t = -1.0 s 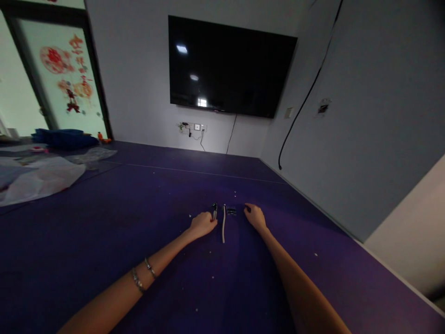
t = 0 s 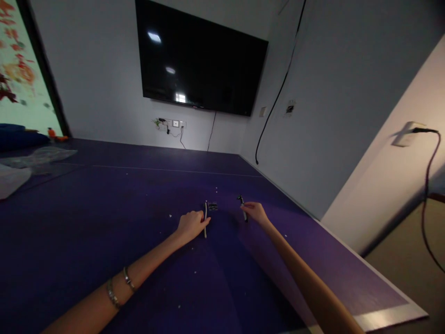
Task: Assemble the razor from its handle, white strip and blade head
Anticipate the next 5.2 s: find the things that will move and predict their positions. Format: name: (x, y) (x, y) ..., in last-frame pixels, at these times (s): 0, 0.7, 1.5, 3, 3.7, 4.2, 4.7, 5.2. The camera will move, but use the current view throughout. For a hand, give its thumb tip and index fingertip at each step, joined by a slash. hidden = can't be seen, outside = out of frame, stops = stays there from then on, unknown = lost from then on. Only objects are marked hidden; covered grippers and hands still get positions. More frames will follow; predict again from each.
black and silver razor handle: (243, 208) (258, 212) (260, 217) stops
white strip-like brush: (206, 219) (205, 219) (216, 212) (272, 221) (267, 217) stops
razor blade cartridge pack: (213, 206) (213, 206) (213, 206) (212, 206) (224, 217) (268, 210) (275, 216) (275, 217)
left hand: (209, 218)/(202, 223) (206, 221)/(203, 223) (216, 218)/(213, 218) (212, 210)/(213, 201) (222, 224)/(226, 206) (208, 218)/(208, 210) stops
right hand: (241, 207)/(241, 206) (260, 214)/(260, 218) (214, 206)/(213, 206) (266, 209)/(265, 213) (226, 226)/(221, 204) (272, 215)/(269, 196) (278, 219)/(275, 201) unknown

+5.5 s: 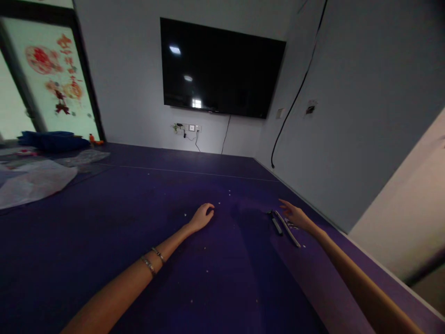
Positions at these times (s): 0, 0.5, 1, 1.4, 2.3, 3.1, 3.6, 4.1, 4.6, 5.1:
black and silver razor handle: (275, 224) (275, 224) (275, 224) (275, 224) (275, 224) (274, 219) (274, 220) (269, 214) (231, 204) (219, 213)
left hand: (212, 211)/(215, 209) (173, 208)/(178, 206) (174, 213)/(176, 208) (173, 214)/(175, 209) unknown
right hand: (285, 213)/(279, 199) (251, 222)/(246, 212) (253, 226)/(251, 218) (253, 226)/(251, 219) (253, 227)/(251, 220) (277, 227)/(276, 229) (280, 229)/(275, 230) (273, 221)/(270, 223) (239, 214)/(233, 215) (234, 224)/(227, 221)

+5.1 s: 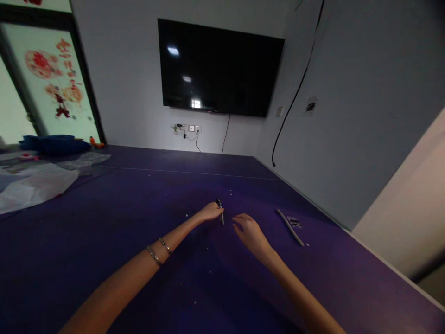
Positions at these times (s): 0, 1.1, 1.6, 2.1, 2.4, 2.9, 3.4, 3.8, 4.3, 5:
black and silver razor handle: (221, 212) (205, 210) stops
white strip-like brush: (291, 227) (289, 226) (290, 227) (261, 221) (229, 215) (219, 213) stops
razor blade cartridge pack: (295, 222) (295, 222) (295, 222) (295, 222) (295, 222) (295, 222) (295, 222) (296, 222) (296, 222) (273, 211)
left hand: (223, 209)/(219, 217) (209, 208)/(204, 214) (208, 212)/(203, 217) (207, 211)/(203, 217) (205, 208)/(203, 215) (201, 202)/(200, 211) stops
right hand: (236, 224)/(229, 221) (288, 222)/(286, 223) (288, 226)/(293, 233) (260, 222)/(263, 228) (228, 214)/(230, 219) (217, 212)/(221, 214) (247, 207)/(248, 208) (290, 218)/(290, 213) (294, 225)/(294, 216) (271, 215)/(272, 206)

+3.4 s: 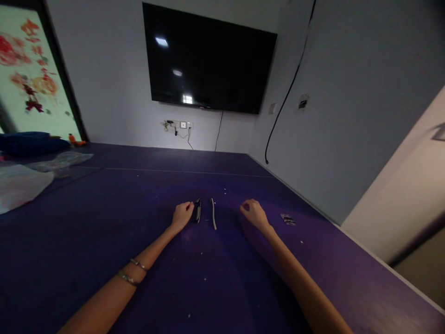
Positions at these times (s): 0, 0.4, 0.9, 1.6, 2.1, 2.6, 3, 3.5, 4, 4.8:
razor blade cartridge pack: (289, 220) (289, 220) (290, 219) (267, 210) (226, 209) stops
left hand: (193, 203)/(191, 213) (192, 204)/(191, 213) (193, 204)/(191, 213) (194, 204)/(192, 214) (194, 205)/(193, 215) (194, 205)/(193, 215) (194, 205)/(193, 215) (183, 205)/(182, 200) (184, 208)/(183, 203) (185, 204)/(185, 203)
right hand: (242, 207)/(243, 208) (284, 216)/(284, 211) (288, 223)/(287, 213) (265, 213)/(266, 204) (223, 213)/(224, 201) (221, 213)/(223, 202) (223, 214)/(224, 203) (238, 213)/(236, 207) stops

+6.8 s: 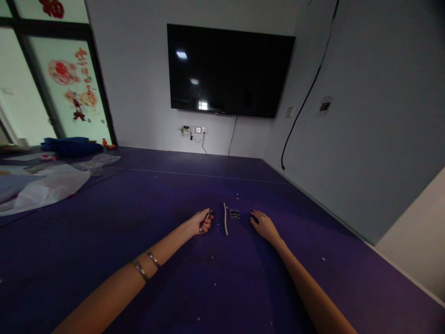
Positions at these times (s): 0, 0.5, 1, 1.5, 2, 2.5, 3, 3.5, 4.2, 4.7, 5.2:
black and silver razor handle: (206, 219) (206, 222) (207, 221) (209, 222) (213, 219) (215, 220) (215, 221) (216, 219) (211, 213) stops
small dark razor head cover: hidden hidden hidden hidden (220, 207) (220, 209) (220, 209) (220, 207) (219, 222) stops
left hand: (209, 209)/(212, 217) (209, 212)/(209, 219) (209, 212)/(209, 220) (211, 209)/(210, 221) (216, 207)/(214, 221) (218, 209)/(217, 223) (218, 209)/(217, 224) (218, 208)/(217, 223) (214, 202)/(213, 216) (213, 201)/(213, 215) (212, 206)/(216, 215)
right hand: (252, 218)/(250, 213) (252, 219)/(250, 213) (252, 218)/(250, 213) (253, 216)/(250, 210) (225, 212)/(221, 205) (225, 212)/(219, 208) (224, 210)/(218, 208) (225, 208)/(218, 206) (221, 219)/(215, 217) (225, 217)/(223, 213) (225, 224)/(225, 214)

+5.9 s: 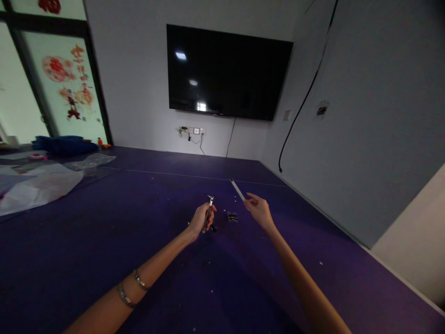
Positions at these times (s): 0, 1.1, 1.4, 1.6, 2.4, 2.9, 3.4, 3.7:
black and silver razor handle: (209, 212) (222, 205) (222, 204) (221, 205) (221, 210) stops
white strip-like brush: (239, 192) (252, 178) (248, 186) (248, 194) (238, 201) (237, 209) stops
left hand: (210, 205)/(215, 212) (229, 207)/(221, 205) (228, 207)/(222, 206) (227, 208)/(222, 206) (228, 212)/(224, 211) stops
right hand: (245, 200)/(245, 194) (267, 190)/(261, 187) (264, 196)/(255, 189) (263, 199)/(255, 193) (254, 204)/(247, 198) (256, 208)/(248, 201) stops

